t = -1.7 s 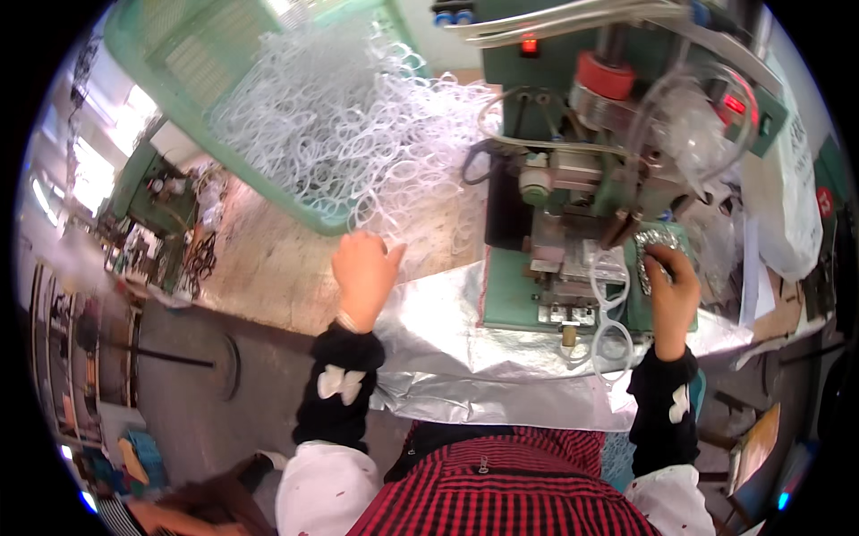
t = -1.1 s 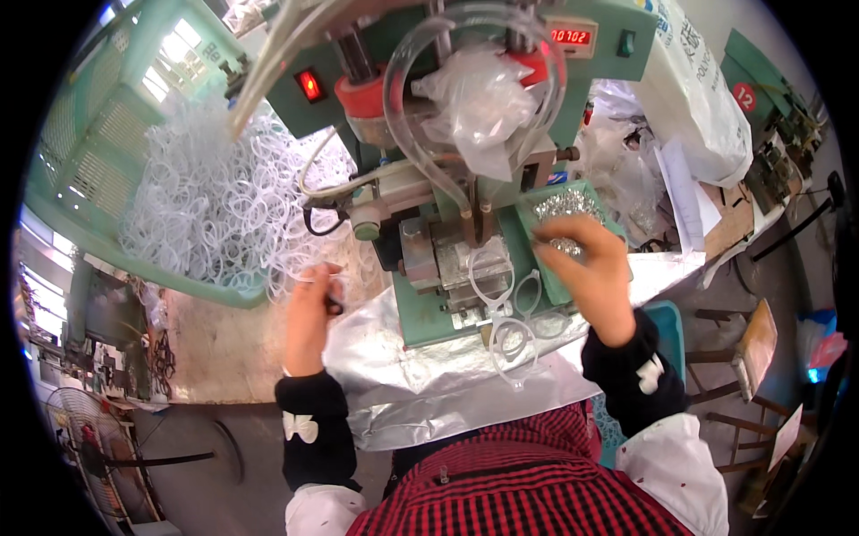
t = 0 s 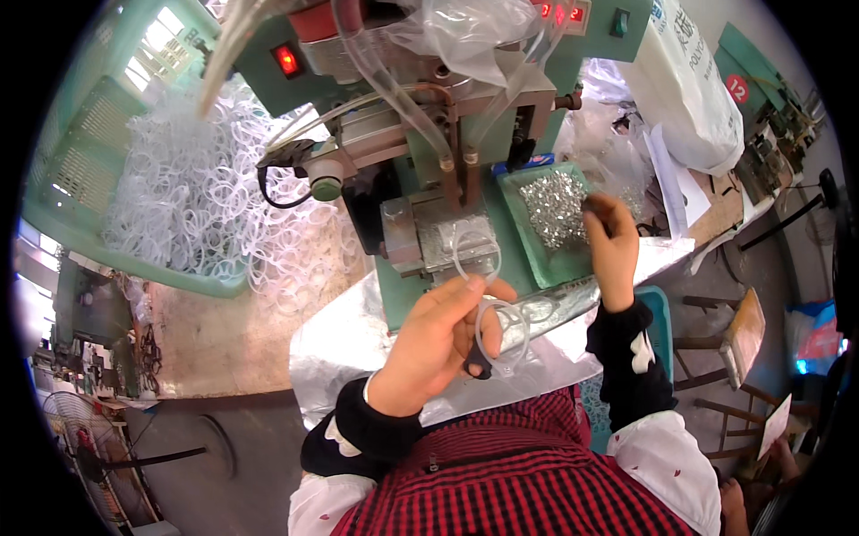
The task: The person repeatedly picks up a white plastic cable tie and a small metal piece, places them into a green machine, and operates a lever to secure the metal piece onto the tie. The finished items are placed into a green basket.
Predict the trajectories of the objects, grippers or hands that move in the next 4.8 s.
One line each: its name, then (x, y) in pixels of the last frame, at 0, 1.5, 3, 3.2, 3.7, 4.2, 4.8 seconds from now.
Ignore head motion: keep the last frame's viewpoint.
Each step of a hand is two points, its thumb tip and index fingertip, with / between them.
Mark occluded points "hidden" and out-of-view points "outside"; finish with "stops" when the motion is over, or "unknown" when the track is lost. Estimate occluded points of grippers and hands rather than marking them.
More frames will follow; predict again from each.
clear plastic eyeglass frame: hidden (267, 241) (485, 298) (485, 298) (485, 298) (485, 298) hidden
left hand: (473, 273)/(510, 294) (250, 242)/(258, 250) (456, 383)/(446, 367) (201, 359)/(197, 348) (276, 282)/(275, 284) (295, 271)/(298, 262) (292, 261)/(291, 261)
right hand: (586, 217)/(592, 196) (540, 239)/(537, 220) (566, 231)/(568, 225) (573, 223)/(569, 214) (595, 257)/(595, 247) (482, 219)/(488, 197) (458, 219)/(474, 173)

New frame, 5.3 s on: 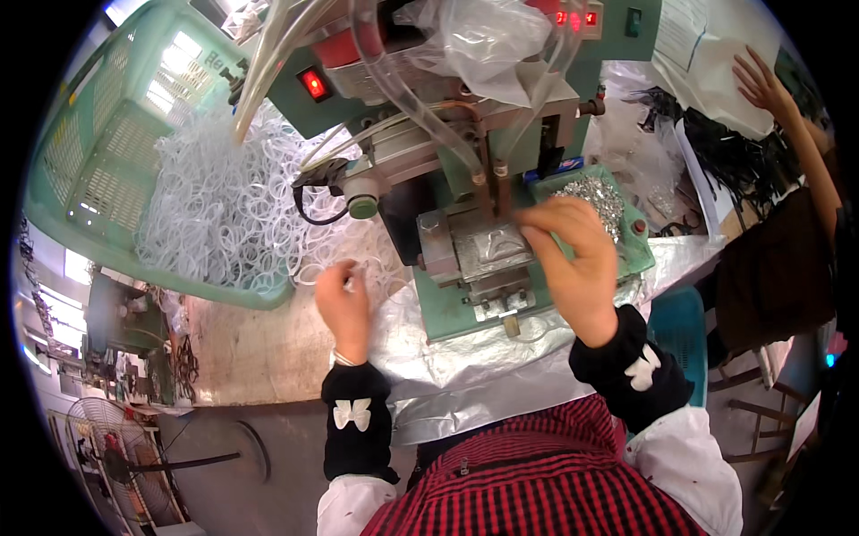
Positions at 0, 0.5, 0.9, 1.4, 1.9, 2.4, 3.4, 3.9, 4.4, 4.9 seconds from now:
clear plastic eyeglass frame: (352, 275) (330, 321) (421, 316) (521, 313) (508, 296) (495, 277) hidden hidden hidden hidden
clear plastic eyeglass frame: hidden hidden hidden hidden hidden hidden (358, 243) (533, 307) stops
left hand: (358, 271)/(351, 263) (344, 323)/(324, 303) (431, 310)/(436, 282) (515, 299)/(537, 290) (388, 279)/(361, 283) (332, 261)/(325, 268) (348, 251)/(348, 241) (527, 318)/(524, 320) (260, 329)/(253, 313) (331, 265)/(329, 256)
right hand: (531, 235)/(525, 215) (507, 238)/(529, 182) (530, 275)/(524, 195) (618, 274)/(621, 266) (563, 211)/(565, 203) (585, 224)/(582, 210) (512, 249)/(520, 193) (610, 260)/(618, 241) (597, 227)/(601, 221) (646, 263)/(646, 253)

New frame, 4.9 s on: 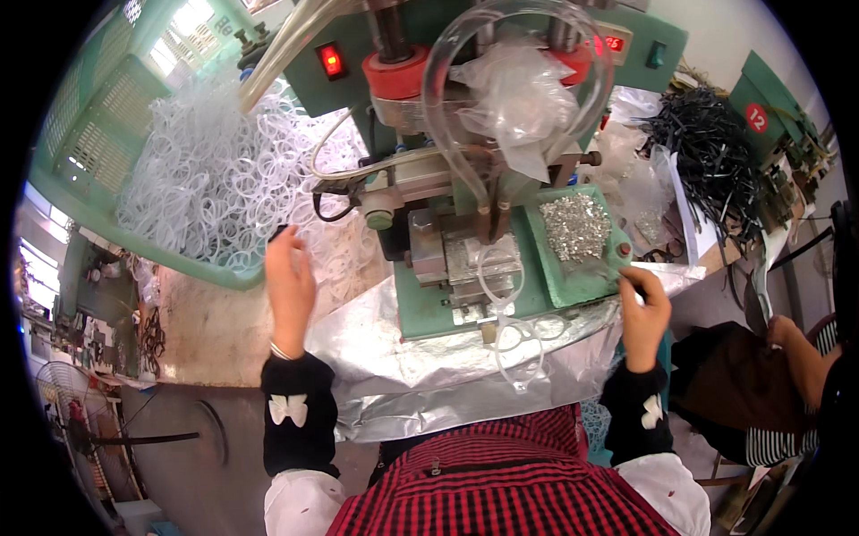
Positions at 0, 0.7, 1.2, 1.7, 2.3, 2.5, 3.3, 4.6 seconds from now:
clear plastic eyeglass frame: hidden hidden (495, 338) (503, 309) (505, 311) (505, 311) (505, 311) hidden
clear plastic eyeglass frame: hidden hidden hidden hidden hidden hidden (321, 281) (537, 298)
left hand: (306, 256)/(304, 246) (333, 227)/(333, 227) (472, 351)/(472, 350) (489, 349)/(496, 339) (311, 305)/(305, 293) (321, 307)/(313, 289) (328, 297)/(328, 290) (243, 349)/(236, 340)
right hand: (622, 281)/(624, 271) (496, 241)/(512, 201) (539, 243)/(543, 192) (572, 245)/(578, 237) (575, 230)/(574, 221) (617, 273)/(618, 262) (499, 240)/(513, 196) (588, 232)/(590, 225)

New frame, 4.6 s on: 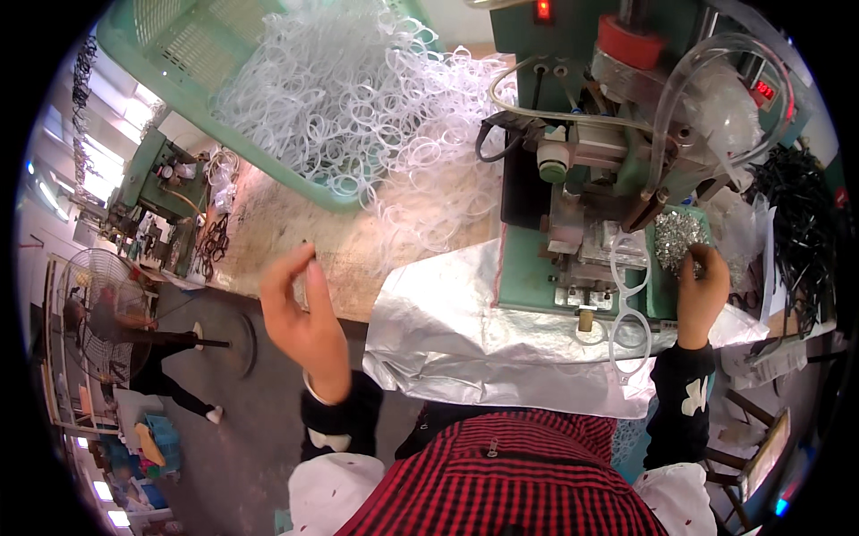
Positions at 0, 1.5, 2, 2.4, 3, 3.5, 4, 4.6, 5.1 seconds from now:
clear plastic eyeglass frame: hidden (372, 177) (651, 284) (647, 298) (647, 298) (647, 298) hidden hidden hidden
clear plastic eyeglass frame: hidden hidden hidden hidden hidden (436, 195) (517, 170) (623, 297) (623, 304)
left hand: (335, 268)/(329, 257) (400, 187)/(400, 168) (603, 298)/(628, 297) (529, 309)/(538, 287) (432, 253)/(439, 242) (449, 208)/(446, 207) (508, 182)/(501, 135) (622, 277)/(633, 301) (396, 283)/(396, 270)
right hand: (692, 255)/(695, 249) (631, 231)/(652, 190) (703, 270)/(712, 252) (667, 277)/(667, 278) (685, 288)/(690, 277) (649, 236)/(659, 211) (629, 230)/(645, 191) (695, 280)/(707, 260) (688, 259)/(689, 257)

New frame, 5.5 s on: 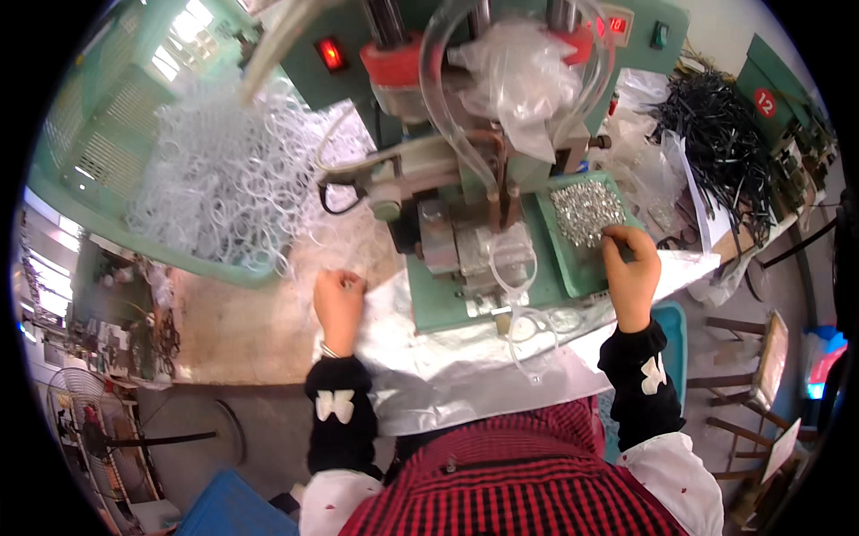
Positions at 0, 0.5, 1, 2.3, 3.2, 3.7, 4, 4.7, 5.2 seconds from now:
clear plastic eyeglass frame: hidden (326, 247) (340, 263) (524, 302) (524, 302) (524, 302) hidden hidden hidden
clear plastic eyeglass frame: hidden hidden hidden hidden (360, 276) (436, 370) (521, 303) stops
left hand: (360, 277)/(352, 276) (339, 252)/(335, 249) (329, 282)/(315, 271) (328, 230)/(315, 224) (355, 270)/(367, 269) (408, 332)/(451, 327) (513, 281)/(539, 307) (359, 253)/(354, 252) (308, 223)/(306, 217)
right hand: (612, 242)/(613, 232) (554, 233)/(557, 212) (518, 226)/(530, 186) (590, 233)/(592, 226) (518, 228)/(533, 190) (517, 243)/(533, 191) (627, 225)/(634, 201) (599, 227)/(601, 222) (603, 240)/(605, 233)

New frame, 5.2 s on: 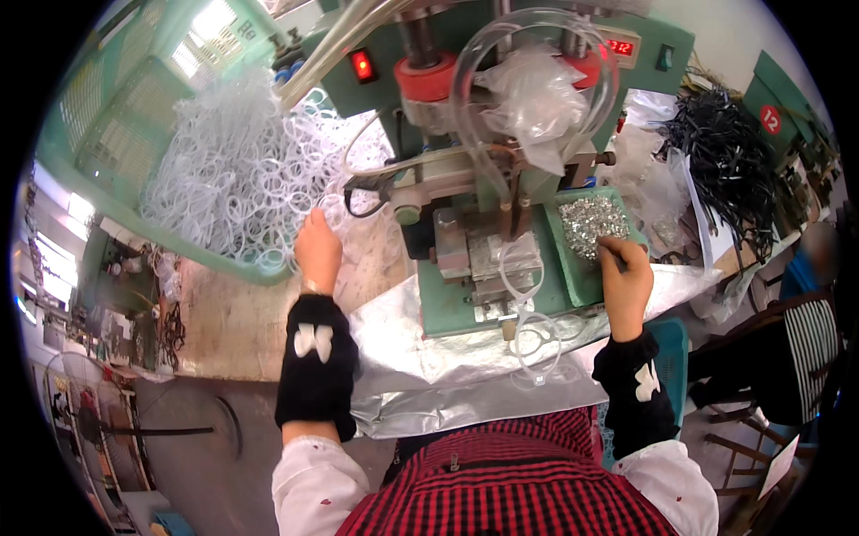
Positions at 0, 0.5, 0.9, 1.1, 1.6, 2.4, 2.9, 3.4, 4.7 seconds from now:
clear plastic eyeglass frame: hidden (355, 251) (342, 284) (525, 302) (530, 306) (530, 306) (530, 306) hidden hidden
clear plastic eyeglass frame: hidden hidden hidden hidden hidden hidden (359, 266) (357, 223) (525, 308)
left hand: (321, 227)/(319, 221) (351, 249)/(358, 253) (349, 290)/(348, 276) (499, 327)/(507, 327) (467, 337)/(468, 327) (339, 269)/(334, 260) (363, 262)/(362, 261) (374, 221)/(377, 212) (346, 283)/(341, 277)
right hand: (606, 251)/(608, 244) (530, 235)/(540, 201) (522, 240)/(535, 194) (575, 243)/(583, 200) (597, 240)/(604, 235) (614, 254)/(616, 245) (529, 233)/(540, 199) (525, 251)/(538, 195) (616, 268)/(619, 259)

